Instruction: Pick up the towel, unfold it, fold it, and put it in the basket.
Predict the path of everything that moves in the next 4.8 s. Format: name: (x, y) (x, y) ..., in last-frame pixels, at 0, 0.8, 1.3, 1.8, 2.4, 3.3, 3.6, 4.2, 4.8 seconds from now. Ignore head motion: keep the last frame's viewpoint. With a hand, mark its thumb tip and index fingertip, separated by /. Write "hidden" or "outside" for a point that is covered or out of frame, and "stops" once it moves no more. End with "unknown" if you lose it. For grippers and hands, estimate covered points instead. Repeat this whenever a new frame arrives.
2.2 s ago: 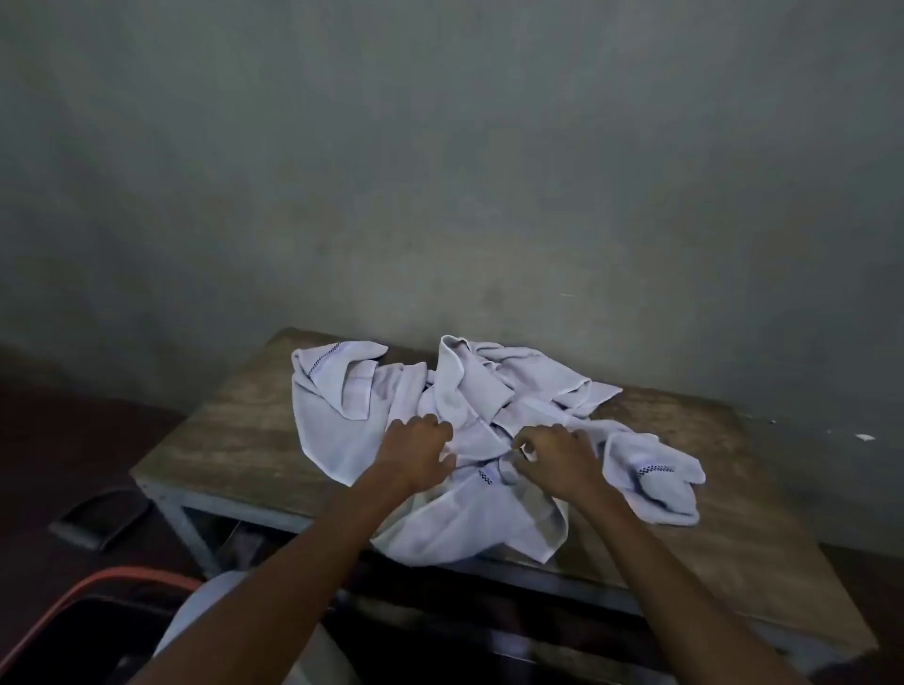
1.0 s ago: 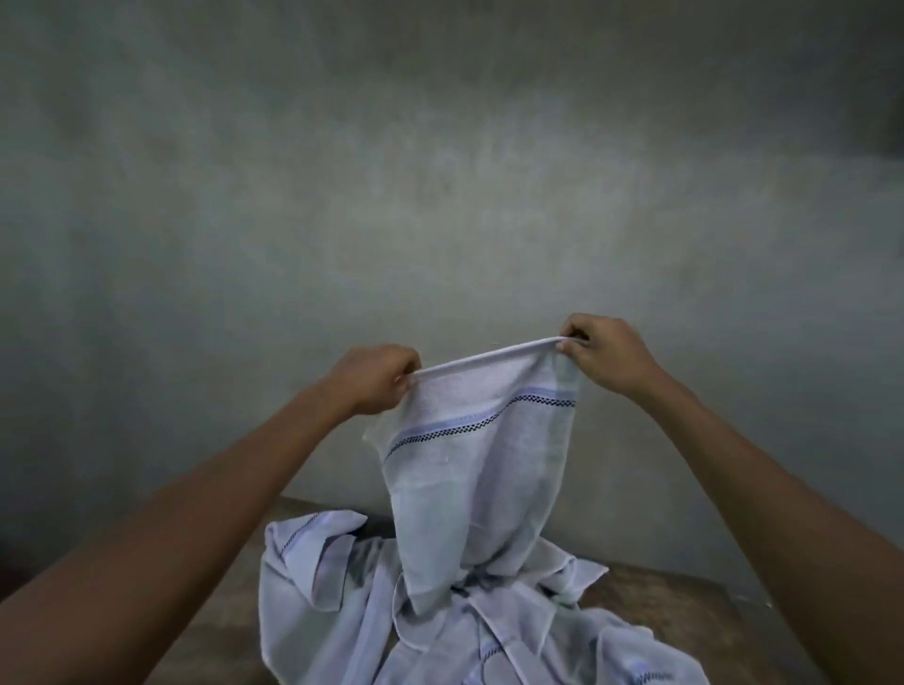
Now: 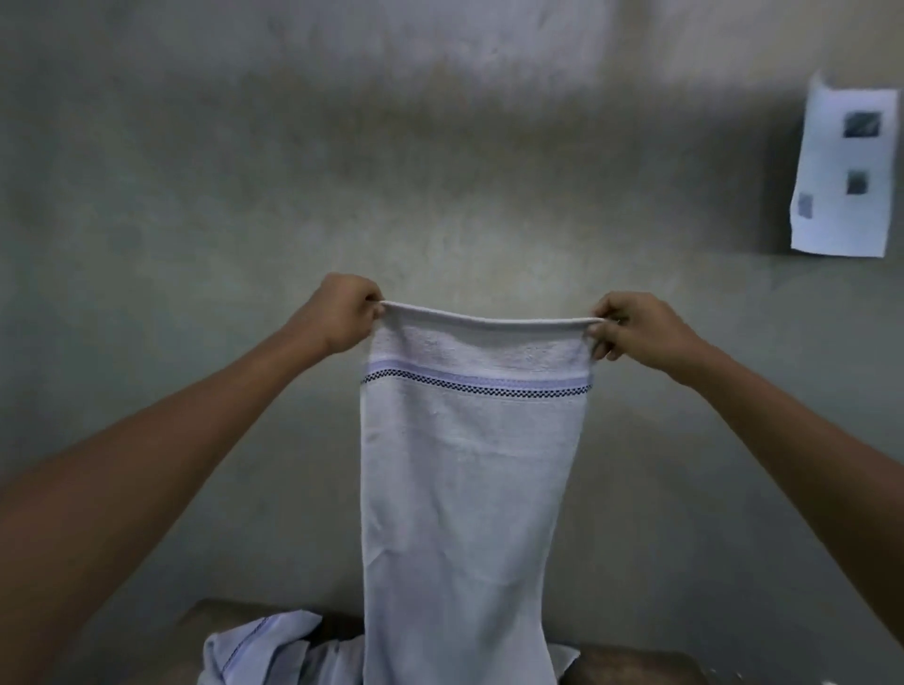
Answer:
white towel with checkered stripe: (466, 508) (482, 487) (479, 442) outside outside outside outside outside outside
left hand: (377, 303)/(376, 305) (390, 312)/(388, 320) (378, 274)/(377, 281) (306, 628)/(302, 633) outside outside (373, 683)/(376, 683) (357, 684)/(356, 652) (337, 675)/(333, 682)
right hand: (599, 319)/(594, 322) (590, 322)/(594, 325) (624, 295)/(624, 296) (677, 645)/(663, 606) outside (528, 666)/(523, 659) (531, 644)/(531, 648) (572, 652)/(570, 662) outside/(561, 674)

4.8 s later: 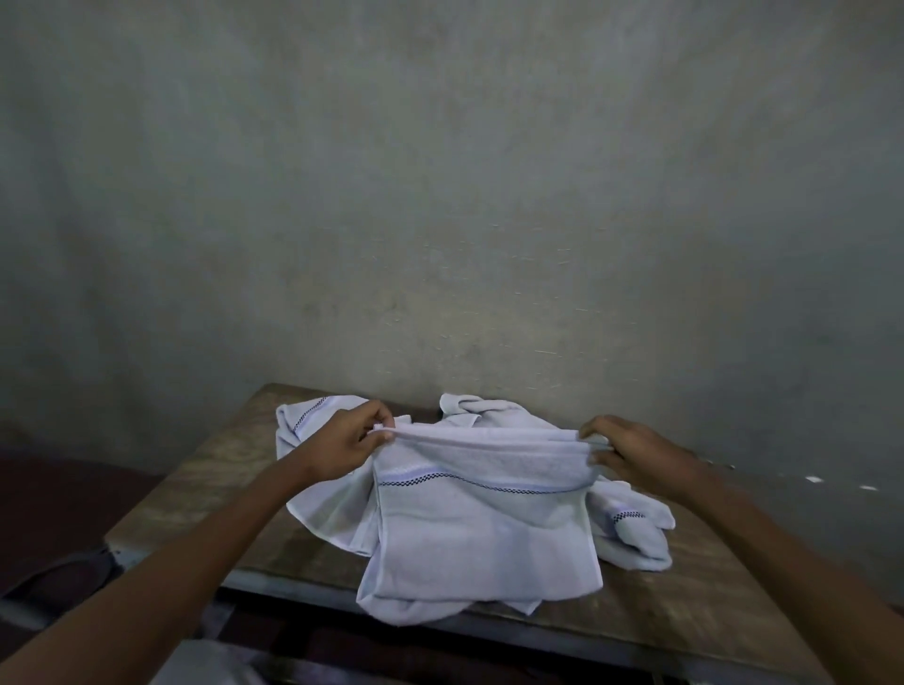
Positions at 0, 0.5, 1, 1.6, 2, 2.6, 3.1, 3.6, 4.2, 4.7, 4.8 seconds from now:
white towel with checkered stripe: (487, 513) (492, 498) (533, 347) (568, 351) (537, 366) (526, 406) (505, 541) (497, 551) (491, 532) (490, 518) (492, 501)
left hand: (390, 431)/(388, 434) (393, 393)/(387, 397) (406, 231)/(406, 229) (423, 212)/(423, 220) (422, 268)/(413, 279) (419, 306)/(416, 307) (384, 558)/(377, 556) (394, 536)/(393, 541) (407, 489)/(405, 490) (404, 466)/(405, 468) (398, 448)/(403, 449)
right hand: (596, 457)/(587, 445) (616, 424)/(616, 420) (683, 271)/(699, 273) (730, 236)/(740, 240) (706, 298)/(714, 299) (656, 332)/(665, 333) (650, 588)/(660, 588) (612, 556)/(613, 557) (574, 493)/(577, 496) (583, 486)/(588, 489) (593, 470)/(595, 470)

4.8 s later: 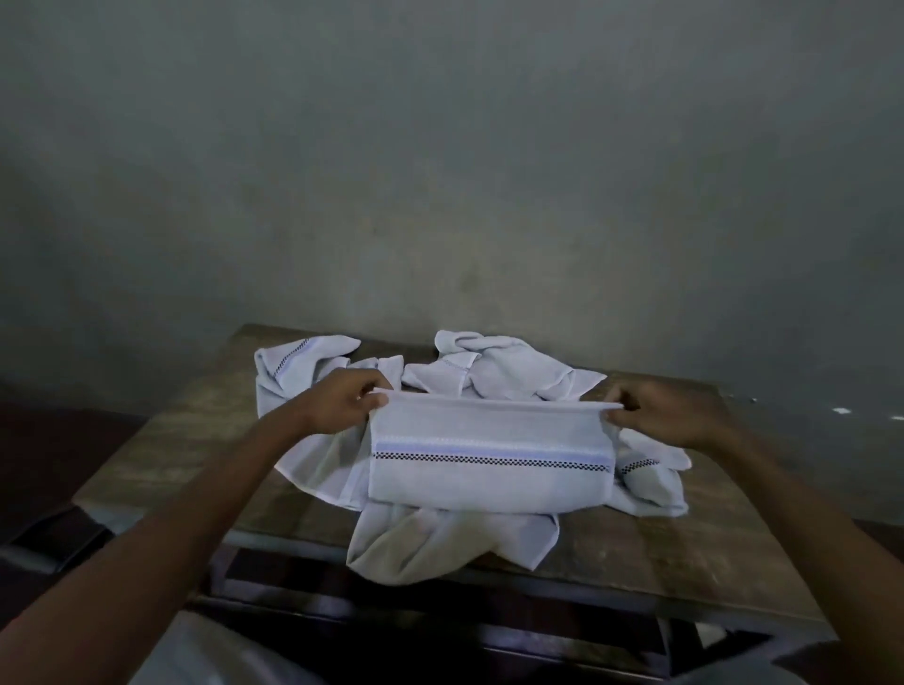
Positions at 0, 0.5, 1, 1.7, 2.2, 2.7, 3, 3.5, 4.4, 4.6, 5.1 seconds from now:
white towel with checkered stripe: (492, 453) (515, 384) (502, 474) (475, 476) (460, 478) (461, 480) (461, 480) (457, 473) (497, 463) (530, 466) (529, 463)
left hand: (383, 395)/(390, 397) (366, 312)/(375, 300) (358, 410)/(372, 399) (366, 514)/(372, 507) (418, 462)/(423, 441) (399, 493)/(378, 471) (366, 500)/(345, 500) (381, 492)/(358, 486) (429, 462)/(425, 462) (501, 469)/(494, 462) (574, 505)/(567, 501)
right hand: (608, 415)/(610, 415) (669, 353)/(683, 343) (647, 427)/(651, 421) (593, 521)/(587, 514) (479, 473)/(474, 459) (520, 467)/(552, 453) (441, 428)/(449, 418) (387, 428)/(396, 421) (485, 383)/(476, 381) (525, 373)/(516, 382) (563, 427)/(563, 414)

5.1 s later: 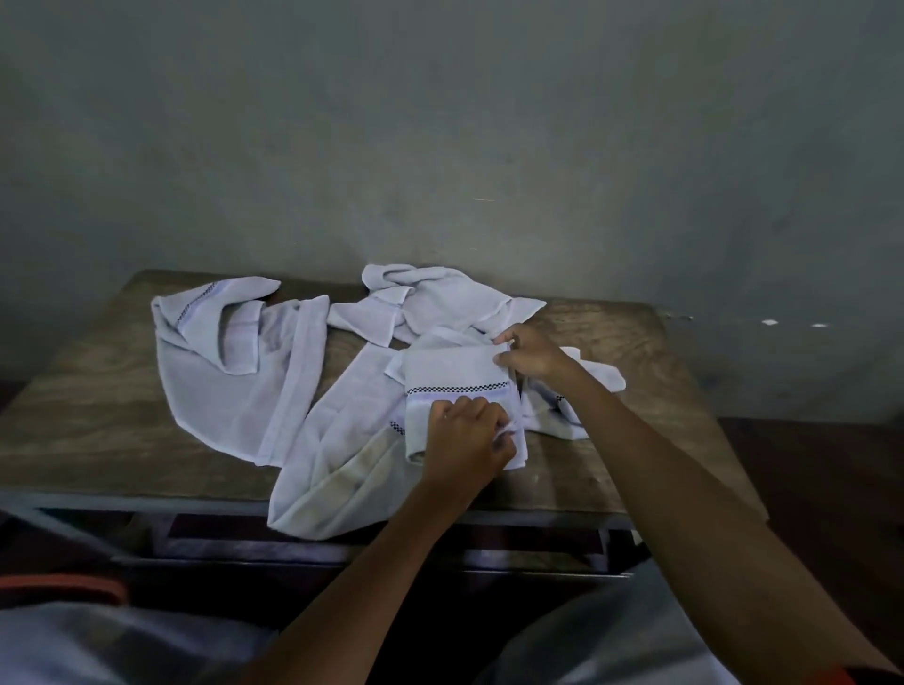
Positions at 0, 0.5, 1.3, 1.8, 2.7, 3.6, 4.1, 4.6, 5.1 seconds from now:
white towel with checkered stripe: (462, 400) (467, 405) (450, 410) (457, 408) (445, 400) (381, 434) (376, 433) (436, 428) (413, 429)
left hand: (503, 437)/(497, 434) (490, 453)/(480, 426) (410, 456)/(394, 436) (411, 420)/(394, 395) (399, 366)/(397, 343) (363, 374)/(350, 371) (358, 369)/(360, 362) (387, 381)/(390, 378) (380, 404)/(363, 392)
right hand: (496, 360)/(497, 347) (500, 362)/(504, 343) (461, 414)/(468, 374) (478, 397)/(489, 380) (468, 339)/(479, 324) (425, 393)/(443, 403) (412, 398)/(427, 393) (455, 374)/(462, 374) (417, 408)/(424, 373)

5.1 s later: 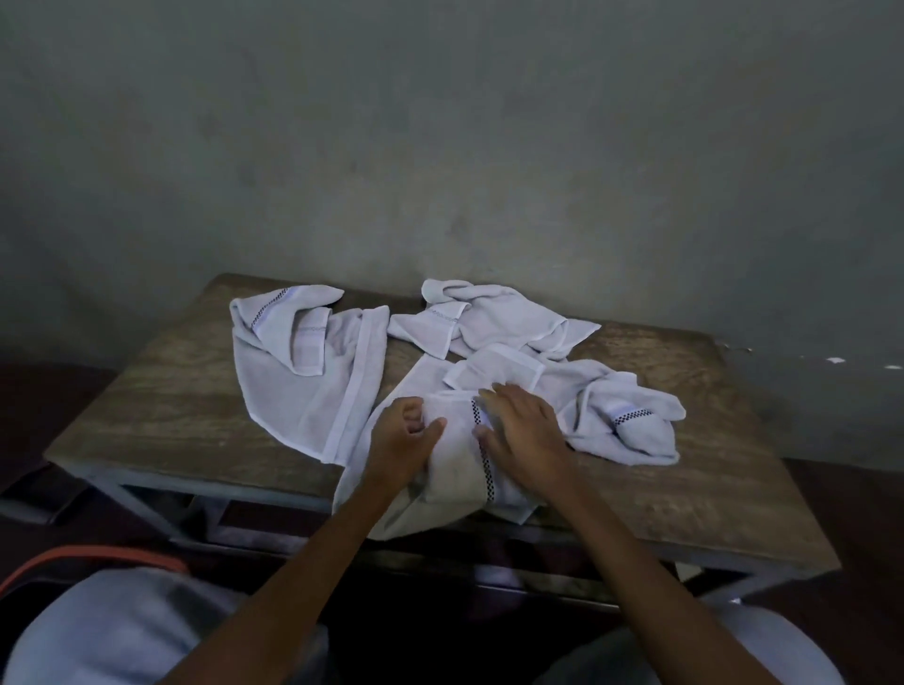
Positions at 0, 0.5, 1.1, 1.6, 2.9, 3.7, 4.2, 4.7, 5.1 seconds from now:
white towel with checkered stripe: (470, 445) (472, 459) (481, 457) (489, 454) (490, 451) (490, 450) (437, 424) (80, 551) outside
left hand: (441, 418)/(424, 405) (446, 513)/(435, 510) (444, 442)/(424, 447) (445, 416)/(440, 420) (451, 410)/(427, 403) (453, 421)/(448, 421) (386, 386)/(389, 386) outside outside
right hand: (478, 424)/(483, 390) (462, 451)/(468, 410) (518, 444)/(536, 431) (521, 433)/(527, 446) (527, 416)/(544, 402) (526, 433)/(531, 441) (489, 384)/(493, 385) (187, 422)/(194, 426) outside

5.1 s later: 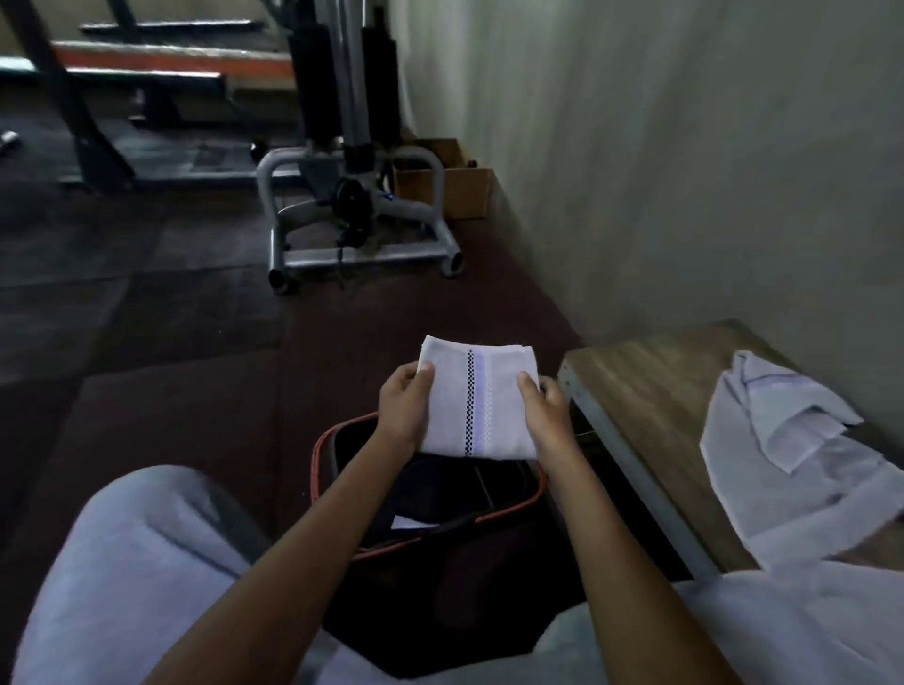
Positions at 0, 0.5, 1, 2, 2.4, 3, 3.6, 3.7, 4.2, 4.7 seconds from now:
white towel with checkered stripe: (477, 400) (402, 458) (437, 475) (446, 481) (446, 481) (446, 481) (446, 481) (446, 481) hidden hidden
white towel with checkered stripe: (833, 614) (833, 614) (833, 614) (833, 614) (833, 614) (833, 614) (833, 614) (833, 614) (833, 614) outside
left hand: (429, 363)/(436, 370) (369, 460)/(376, 463) (415, 486)/(408, 491) (431, 491)/(420, 472) (438, 413)/(426, 413) (662, 434)/(641, 414) (878, 654)/(843, 614) (875, 664)/(844, 630) outside outside
right hand: (519, 373)/(518, 384) (430, 444)/(431, 450) (462, 461)/(467, 464) (446, 488)/(453, 463) (467, 420)/(474, 413) (709, 452)/(721, 454) outside outside outside outside

